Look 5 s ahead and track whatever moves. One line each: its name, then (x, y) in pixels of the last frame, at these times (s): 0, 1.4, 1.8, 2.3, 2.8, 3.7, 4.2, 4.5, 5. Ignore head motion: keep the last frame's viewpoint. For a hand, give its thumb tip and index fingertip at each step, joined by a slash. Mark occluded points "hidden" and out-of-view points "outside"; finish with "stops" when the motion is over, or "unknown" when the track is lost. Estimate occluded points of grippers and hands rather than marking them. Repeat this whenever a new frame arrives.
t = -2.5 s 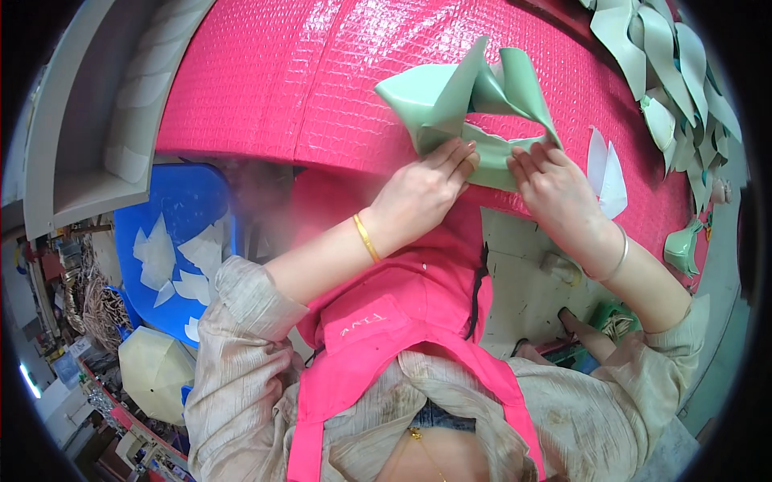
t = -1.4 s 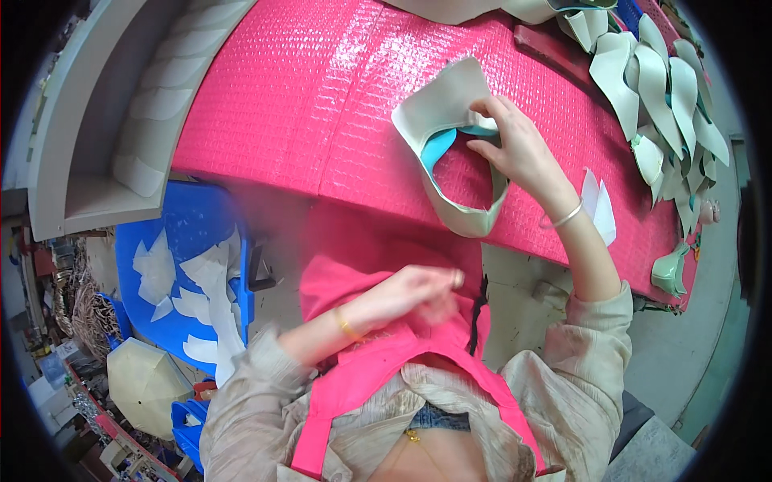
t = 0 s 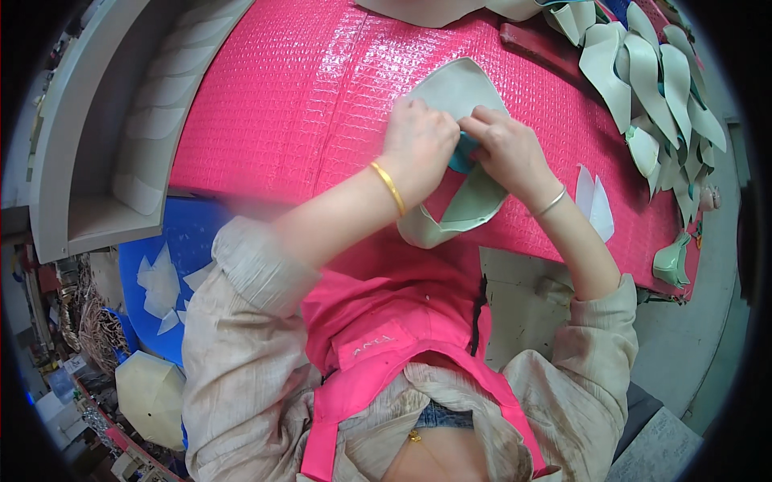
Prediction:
mint green shoe upper: (456, 145) (461, 194) (465, 204) (464, 206) (472, 204) (480, 202) (486, 205) (487, 214) (494, 215)
left hand: (426, 135)/(429, 130) (436, 246)/(433, 210) (438, 230)/(432, 192) (439, 209)/(438, 180) (450, 198)/(453, 172) (468, 204)/(476, 172) (537, 295)/(530, 276) (462, 231)/(470, 199) (485, 209)/(491, 183)
right hand: (487, 138)/(468, 126) (444, 188)/(421, 157) (435, 163)/(432, 147) (446, 158)/(448, 140) (466, 160)/(470, 141) (486, 160)/(492, 153) (492, 175)/(482, 154) (489, 168)/(492, 153) (500, 167)/(510, 152)

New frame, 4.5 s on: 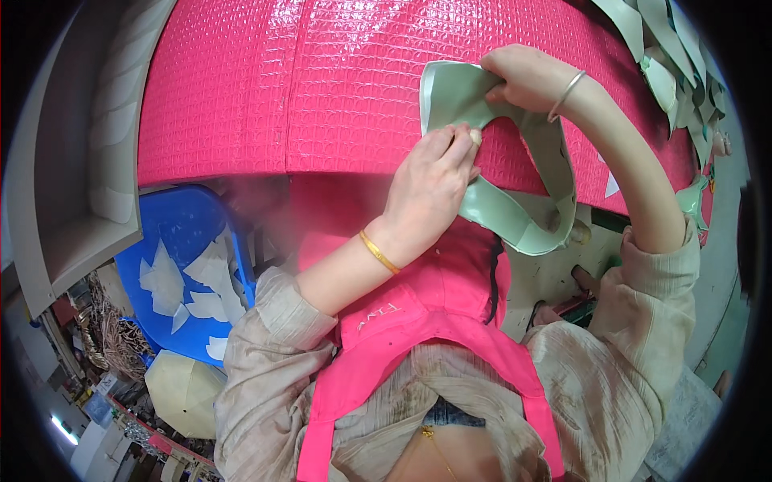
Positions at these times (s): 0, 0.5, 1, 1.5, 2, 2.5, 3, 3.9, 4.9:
mint green shoe upper: (497, 151) (506, 151) (515, 174) (487, 170) (493, 167) (489, 167) (488, 163) (493, 138) (500, 135)
left hand: (470, 173)/(476, 134) (495, 145)/(499, 114) (512, 68)/(520, 53) (550, 108)/(542, 109) (558, 117)/(550, 111) (539, 106)/(540, 102) (533, 91)/(532, 81) (479, 152)/(481, 118) (493, 148)/(498, 117)
right hand: (493, 96)/(493, 80) (505, 95)/(515, 77) (549, 109)/(541, 101) (549, 150)/(549, 139) (561, 146)/(556, 131) (542, 171)/(539, 166) (542, 169)/(530, 147) (488, 91)/(504, 77) (515, 113)/(515, 87)

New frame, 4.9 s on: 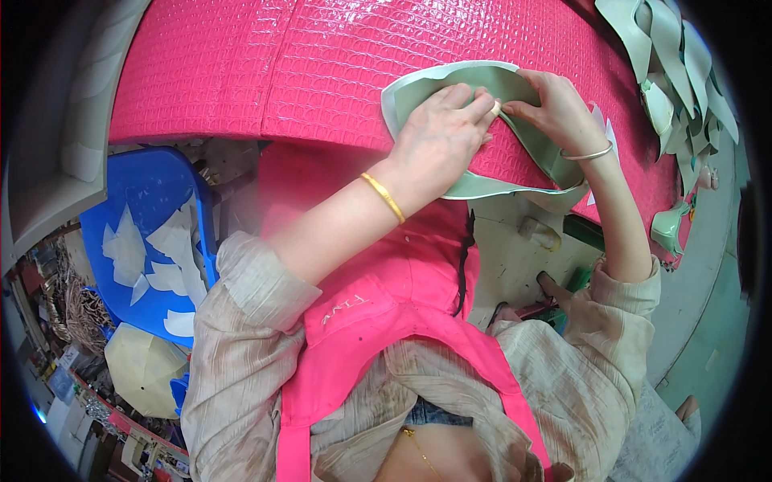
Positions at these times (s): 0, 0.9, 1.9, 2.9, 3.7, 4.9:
mint green shoe upper: (489, 127) (481, 146) (469, 138) (452, 50) (487, 99) (548, 135)
left hand: (480, 138)/(490, 107) (484, 139)/(505, 123) (393, 136)/(430, 103) outside/(426, 7) (492, 9)/(490, 21) (493, 245)/(505, 227)
right hand: (507, 107)/(510, 82) (531, 186)/(497, 143) (508, 141)/(505, 94) (434, 67)/(458, 89) (448, 236)/(462, 212) (623, 142)/(591, 111)

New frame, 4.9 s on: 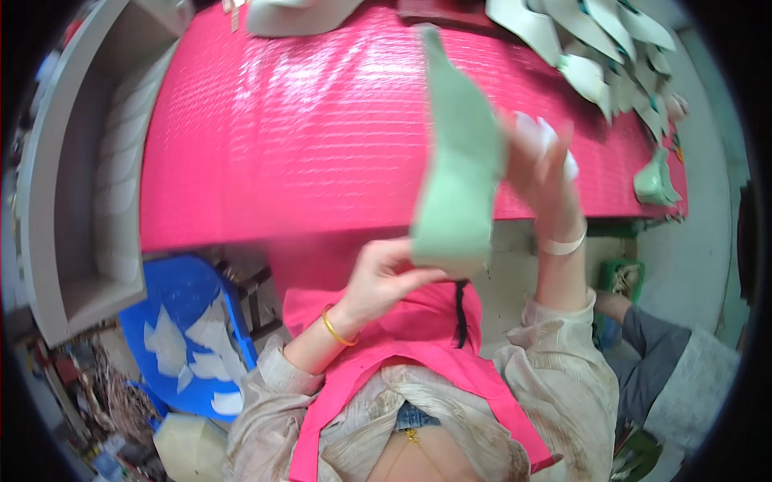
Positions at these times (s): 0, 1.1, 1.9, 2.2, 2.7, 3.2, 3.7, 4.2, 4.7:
mint green shoe upper: (458, 169) (652, 188) (655, 179) stops
white shoe upper with teal lining: (302, 16) (302, 16) (315, 9) (302, 50) (323, 69) (284, 147) (346, 126) (370, 190) (370, 185)
white shoe upper with teal lining: hidden outside outside outside outside (371, 32) (356, 21) (356, 21) outside
left hand: (439, 276)/(445, 258) (393, 99)/(395, 80) (298, 39)/(282, 34) (303, 112)/(289, 104) (347, 137)/(330, 132) (357, 218)/(332, 194) (328, 128)/(269, 84) (313, 199)/(329, 155) (339, 154)/(348, 123)
right hand: (505, 144)/(475, 133) (647, 141)/(660, 136) outside outside outside outside/(334, 16) outside (352, 162)/(337, 139) (321, 29)/(326, 43)

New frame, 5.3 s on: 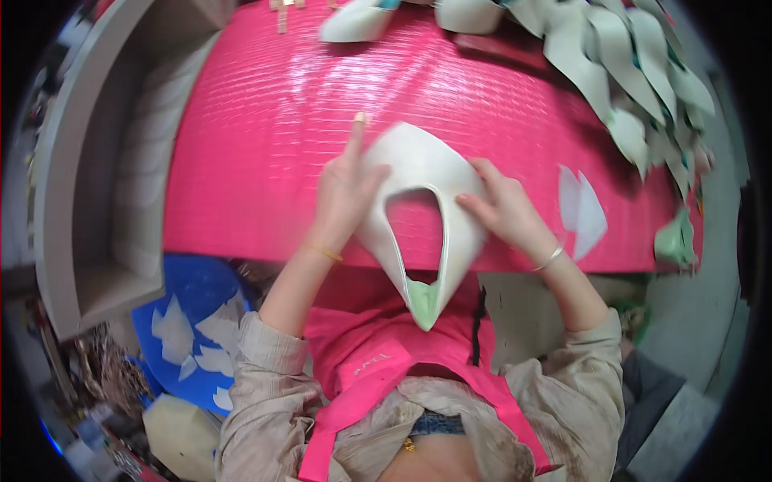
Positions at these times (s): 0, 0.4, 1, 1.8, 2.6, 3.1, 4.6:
translucent white toe stiffener: (589, 217) (588, 225) (582, 219) (582, 255) hidden hidden (563, 242)
left hand: (383, 166)/(361, 117) (548, 204)/(573, 192) (553, 205)/(565, 195) (578, 158)/(584, 154) (551, 185)/(548, 185) (549, 175)/(551, 185) (503, 300)/(533, 304)
right hand: (466, 198)/(471, 172) (583, 192)/(595, 180) (584, 189)/(592, 180) (588, 215)/(585, 203) (557, 186)/(562, 181) (553, 189)/(558, 185) (547, 251)/(534, 250)

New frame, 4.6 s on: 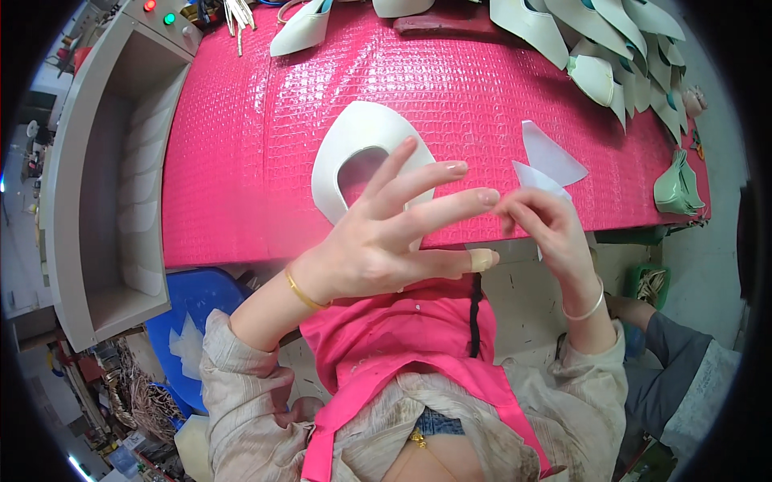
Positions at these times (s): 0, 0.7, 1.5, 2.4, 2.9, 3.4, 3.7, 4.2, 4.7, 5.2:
white shoe upper with teal lining: (365, 169) (365, 169) (365, 169) (365, 169) (369, 243) (367, 239) (367, 238) (364, 238) (337, 204) (319, 173)
translucent white toe stiffener: (538, 187) (538, 187) (538, 187) (448, 265) (390, 204) (372, 197) (371, 198) (371, 195) (331, 134) (318, 124)
left hand: (452, 263)/(483, 263) (483, 233)/(508, 220) (562, 170)/(566, 163) (458, 260)/(459, 234) (349, 258)/(352, 236) (335, 200)/(333, 213) (338, 204)/(333, 215) (333, 256)/(338, 229) (192, 251)/(187, 236) (166, 275)/(162, 272)
right hand: (509, 207)/(496, 210) (571, 286)/(567, 269) (564, 260)/(567, 250) (495, 286)/(492, 238) (414, 176)/(392, 177) (382, 179)/(398, 194) (381, 180)/(399, 195) (384, 267)/(362, 217) (367, 144)/(348, 132) (358, 127)/(348, 121)

